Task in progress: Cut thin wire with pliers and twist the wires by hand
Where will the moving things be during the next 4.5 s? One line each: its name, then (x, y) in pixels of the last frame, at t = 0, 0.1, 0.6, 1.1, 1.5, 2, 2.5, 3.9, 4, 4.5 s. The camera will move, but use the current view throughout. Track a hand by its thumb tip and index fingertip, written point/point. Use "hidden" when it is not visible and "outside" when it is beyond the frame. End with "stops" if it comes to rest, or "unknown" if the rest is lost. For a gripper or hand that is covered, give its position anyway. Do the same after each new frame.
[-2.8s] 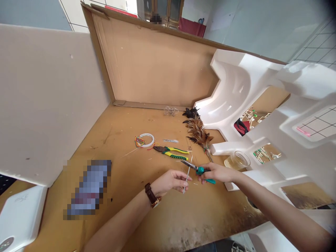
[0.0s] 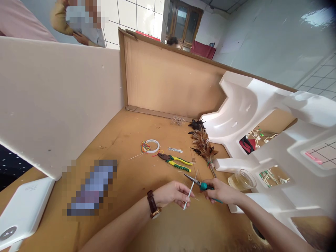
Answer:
teal-handled needle-nose pliers: (203, 185) (202, 186) (202, 190) (202, 198) (196, 199) stops
left hand: (191, 200)/(194, 198) (191, 201)/(194, 199) (189, 203)/(192, 201) (181, 176)/(183, 176) (178, 149)/(177, 146) (176, 152)/(177, 149) unknown
right hand: (207, 194)/(207, 197) (207, 194)/(207, 196) (204, 197)/(205, 198) (203, 202)/(204, 198) (200, 206)/(199, 200) (200, 205)/(197, 193) (200, 205)/(197, 193) (173, 152)/(171, 146) (173, 151)/(172, 146) (178, 149)/(177, 151)

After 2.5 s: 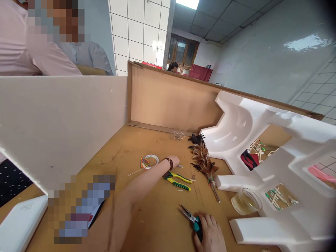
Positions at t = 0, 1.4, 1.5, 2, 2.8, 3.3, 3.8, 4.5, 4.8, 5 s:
small bundle of cut silver wires: (180, 166) (173, 163) (173, 162) hidden hidden hidden hidden (180, 167) (176, 179) (170, 182)
right hand: (200, 232)/(197, 216) (171, 168)/(170, 162) (171, 167)/(170, 162) (176, 165)/(175, 167) (179, 165)/(176, 167) (179, 168)/(176, 169) (178, 168)/(176, 171) (178, 174)/(176, 175) (172, 185)/(171, 186) (168, 188)/(167, 192)

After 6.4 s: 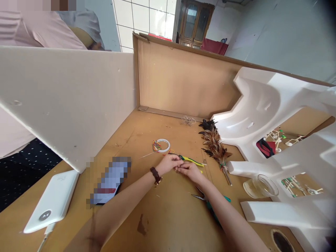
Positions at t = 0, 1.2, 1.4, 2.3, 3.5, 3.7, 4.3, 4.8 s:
small bundle of cut silver wires: (178, 164) (185, 153) stops
long thin wire: hidden hidden hidden hidden (186, 194) (180, 194) (183, 186) (183, 185)
left hand: (184, 162)/(180, 165) (181, 178)/(179, 179) (180, 177)/(178, 178) (179, 178)/(177, 179) (182, 193)/(178, 195) (175, 194)/(172, 197) (174, 191)/(173, 195) (172, 181)/(172, 185)
right hand: (179, 169)/(177, 172) (192, 153)/(194, 151) (204, 154)/(204, 154) unknown

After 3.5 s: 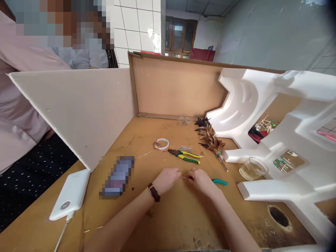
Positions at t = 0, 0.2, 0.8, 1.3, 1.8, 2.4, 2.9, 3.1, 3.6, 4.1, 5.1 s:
long thin wire: (185, 177) (179, 178) (181, 170) (181, 169) (181, 167) (176, 196) (194, 151) (194, 155) (192, 156) (183, 157) (177, 152)
long thin wire: (147, 153) (147, 153) (147, 153) (147, 153) (147, 153) (147, 153) (150, 151) (151, 150) (178, 154) (170, 142) (174, 149)
left hand: (181, 176)/(178, 180) (175, 178)/(173, 181) (174, 173)/(173, 178) (171, 166)/(172, 170) (172, 168)/(172, 170) (161, 187)/(161, 193) unknown

